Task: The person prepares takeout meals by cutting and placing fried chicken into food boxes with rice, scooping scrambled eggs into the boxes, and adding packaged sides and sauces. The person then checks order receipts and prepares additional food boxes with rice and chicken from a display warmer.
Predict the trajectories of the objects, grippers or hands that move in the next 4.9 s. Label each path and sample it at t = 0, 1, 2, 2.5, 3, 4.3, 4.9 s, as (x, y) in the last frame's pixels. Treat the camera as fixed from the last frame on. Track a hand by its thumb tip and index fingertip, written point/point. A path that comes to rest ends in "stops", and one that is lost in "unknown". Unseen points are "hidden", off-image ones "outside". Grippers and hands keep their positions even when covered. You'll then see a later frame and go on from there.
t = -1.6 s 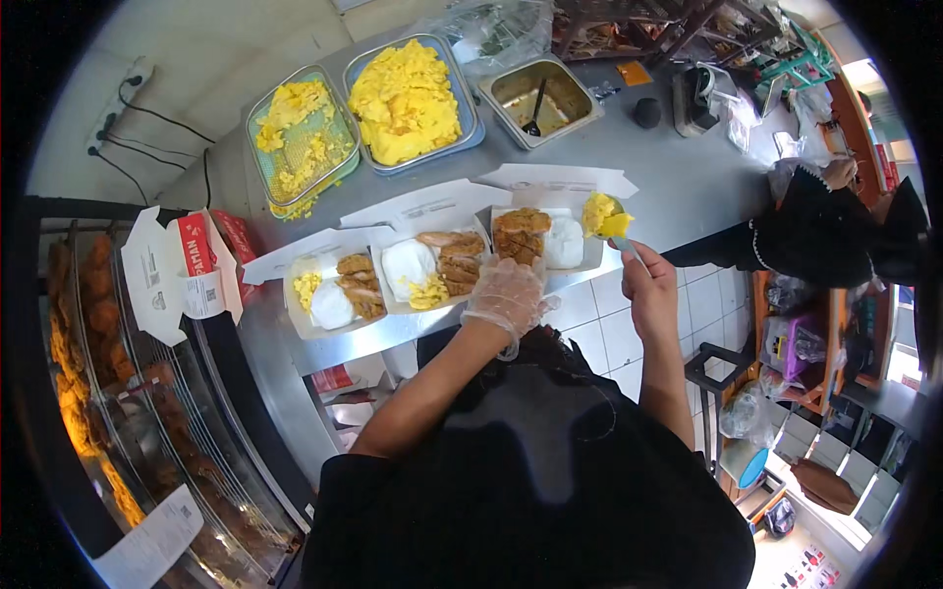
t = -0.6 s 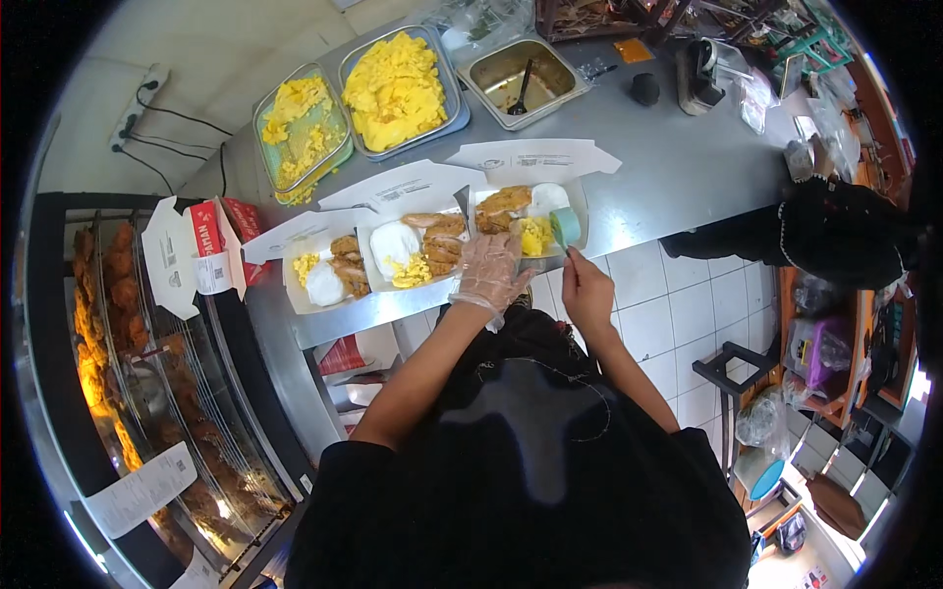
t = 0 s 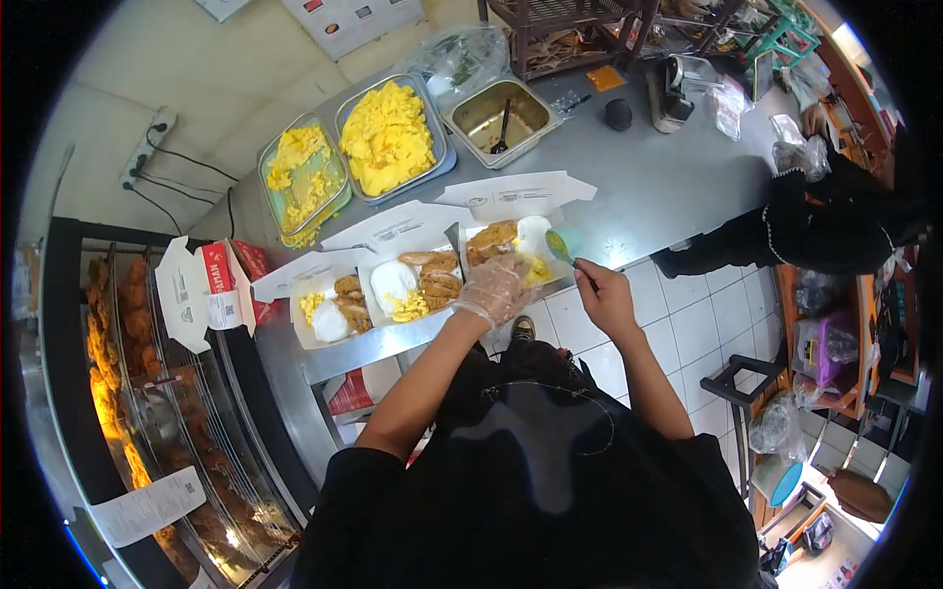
teal plastic scoop: (561, 244) (585, 241) (588, 235) (369, 160) (346, 152) (442, 266) (321, 183)
left hand: (533, 284)/(523, 263) (521, 260)/(518, 254) (331, 186)/(328, 171) (276, 201)/(274, 192) (251, 262)/(253, 254) (238, 279)/(246, 269) (252, 329)/(261, 321)
right hand: (581, 271)/(579, 258) (591, 271)/(592, 261) (593, 272)/(595, 261) (365, 167)/(376, 162) (338, 147)/(337, 149) (448, 299)/(445, 285) (322, 175)/(335, 170)

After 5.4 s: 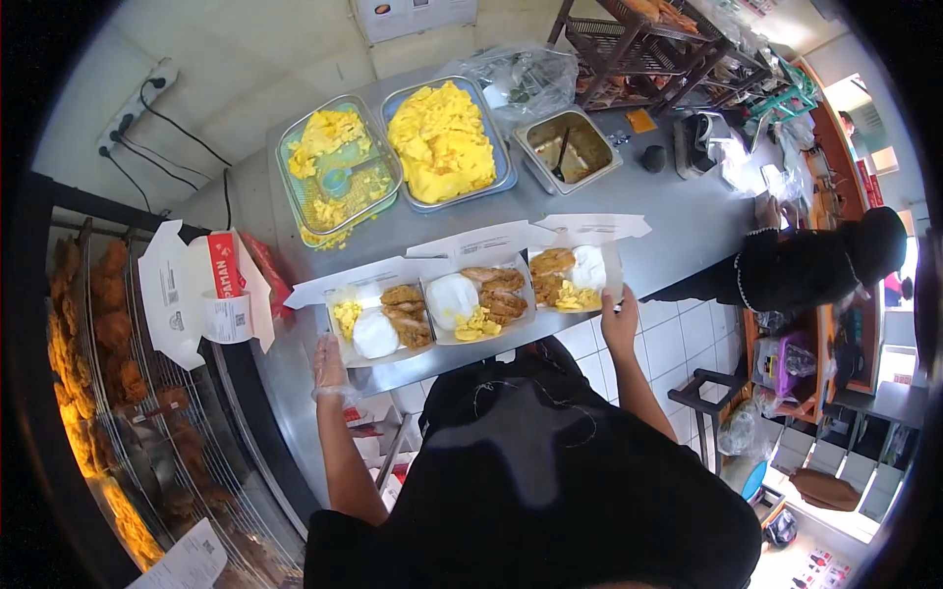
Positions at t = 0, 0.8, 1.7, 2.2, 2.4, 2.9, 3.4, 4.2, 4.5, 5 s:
white takeout box with chicken and rice: (573, 277) (664, 240) stops
white takeout box with chicken and rice: (479, 300) (616, 251) stops
white takeout box with chicken and rice: (380, 322) (539, 267) stops
clear packet of greens: hidden hidden hidden hidden hidden (505, 75) (596, 238) (547, 250) stops
left hand: (337, 330)/(335, 327) (463, 298)/(458, 291) (477, 441)/(479, 440) (468, 420)/(472, 420) (472, 427)/(480, 428) (452, 424)/(451, 419) (587, 251)/(552, 217) (556, 260)/(529, 234) (494, 297)/(475, 284) (420, 385)/(414, 383)
right hand: (618, 288)/(631, 277) (727, 130)/(725, 121) (513, 65)/(512, 61) (497, 67)/(500, 66) (500, 69)/(502, 66) (502, 49)/(504, 55) (615, 189)/(611, 197) (700, 227)/(697, 223) (737, 171)/(749, 165) (749, 71)/(745, 74)

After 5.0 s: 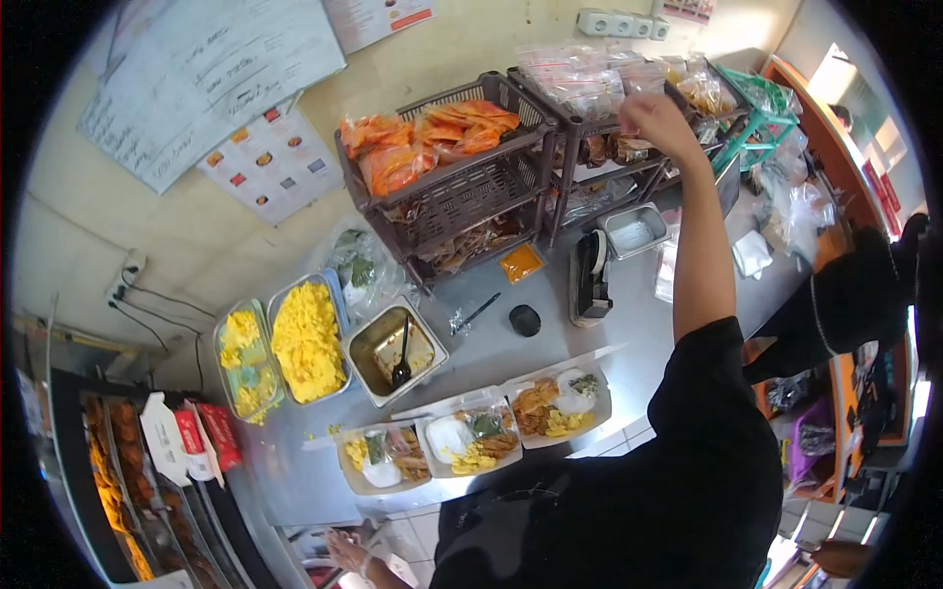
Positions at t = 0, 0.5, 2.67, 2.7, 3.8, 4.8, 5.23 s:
small brown sauce packets: hidden hidden (438, 517) (435, 520) (494, 490) (572, 430) hidden
left hand: (330, 535)/(329, 532) (362, 538)/(357, 537) (429, 509)/(442, 502) (424, 509)/(436, 500) (358, 456)/(361, 446) (368, 474)/(357, 456) (413, 472)/(419, 457)
right hand: (622, 109)/(625, 117) (537, 162)/(540, 156) (447, 517)/(450, 515) (447, 517)/(450, 515) (496, 489)/(500, 483) (577, 443)/(594, 425) (600, 445)/(613, 437)

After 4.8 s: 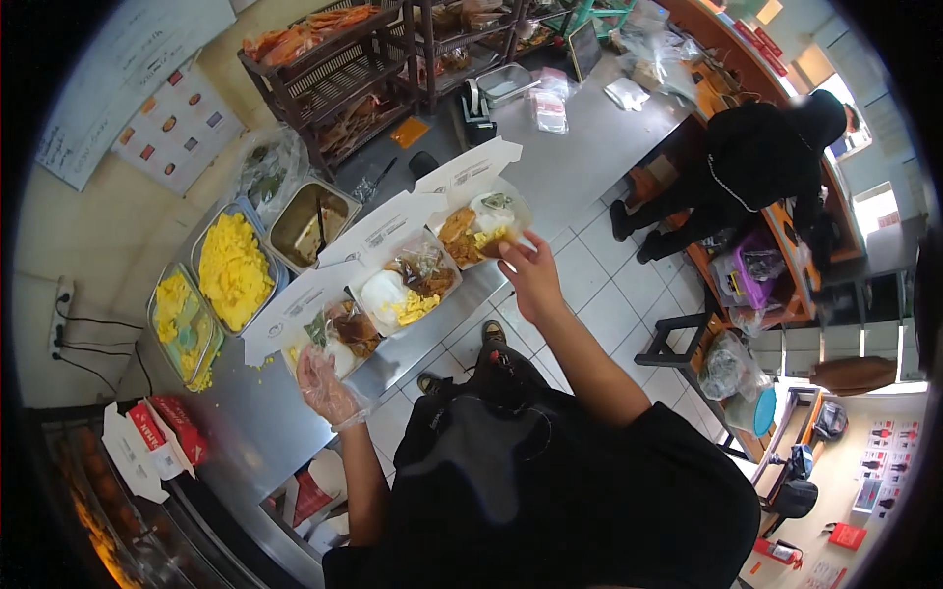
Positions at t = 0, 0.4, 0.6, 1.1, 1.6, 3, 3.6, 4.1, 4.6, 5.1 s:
long printed order receipt: hidden hidden hidden hidden hidden hidden (206, 498) (311, 346) (354, 265) (343, 258)
left hand: (320, 358)/(305, 347) (361, 334)/(363, 321) (395, 296)/(399, 292) (280, 396)/(269, 400) (327, 371)/(315, 363) (325, 566)/(321, 552) (195, 519)/(201, 469) (223, 340)/(264, 286) (294, 224)/(316, 205) (291, 201)/(322, 187)
right hand: (506, 251)/(517, 238) (534, 273)/(545, 267) (550, 238)/(552, 234) (553, 229)/(554, 219) (531, 211)/(530, 201) unknown

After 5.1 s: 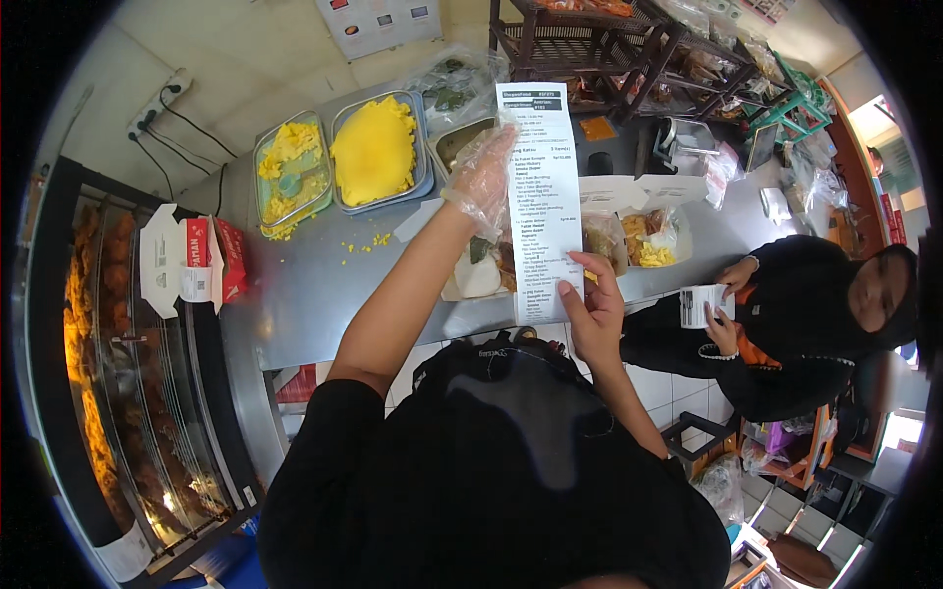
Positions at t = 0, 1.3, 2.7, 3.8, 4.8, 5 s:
long printed order receipt: (541, 203) (588, 203) (376, 376) (89, 498) (82, 489) (82, 489)
left hand: (511, 125)/(540, 131) (554, 102)/(565, 117) (290, 489)/(295, 468) (414, 473)/(414, 472) (460, 481)/(466, 474) (466, 476)/(472, 470)
right hand: (563, 284)/(572, 252) (593, 299)/(621, 257) (396, 432)/(390, 420) unknown

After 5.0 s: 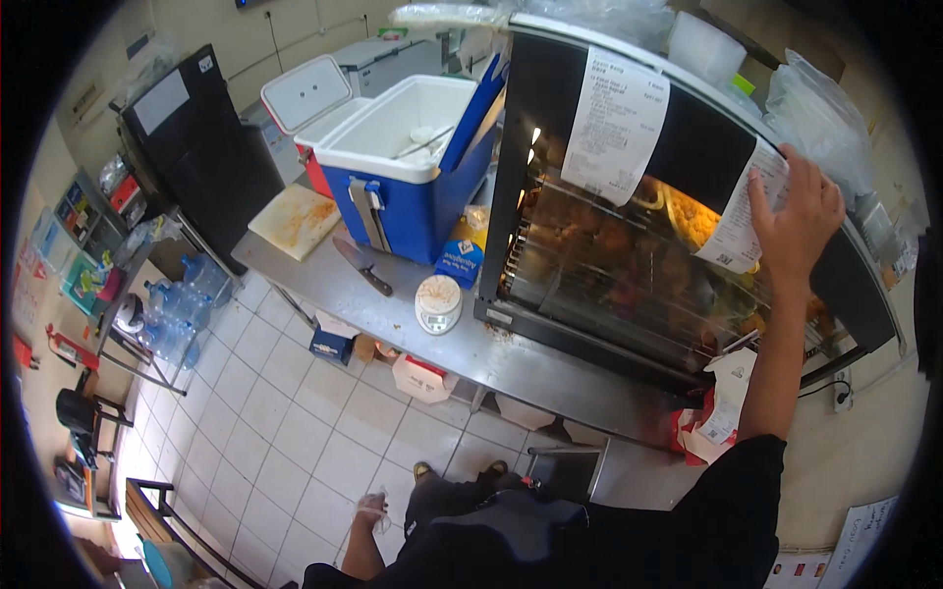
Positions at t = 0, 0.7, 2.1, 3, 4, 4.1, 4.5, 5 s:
long printed order receipt: (747, 206) (776, 204) (776, 204) (776, 204) (776, 204) (776, 204) (776, 204) hidden
empty red, green and white takeout box: hidden hidden (521, 369) (406, 384) (487, 427) (494, 428) (543, 403) (643, 483)
left hand: (382, 496)/(384, 499) (316, 502)/(318, 500) (351, 513)/(356, 519) (327, 468)/(334, 467) (454, 400)/(454, 383) (458, 397)/(462, 385) (495, 388)/(496, 363) (378, 94)/(390, 94)
right hand: (764, 171)/(784, 149) (627, 233)/(641, 237) (534, 385)/(527, 376) (419, 406)/(421, 408) (537, 445)/(545, 425) (544, 442)/(544, 424) (588, 414)/(581, 406) (625, 460)/(632, 477)

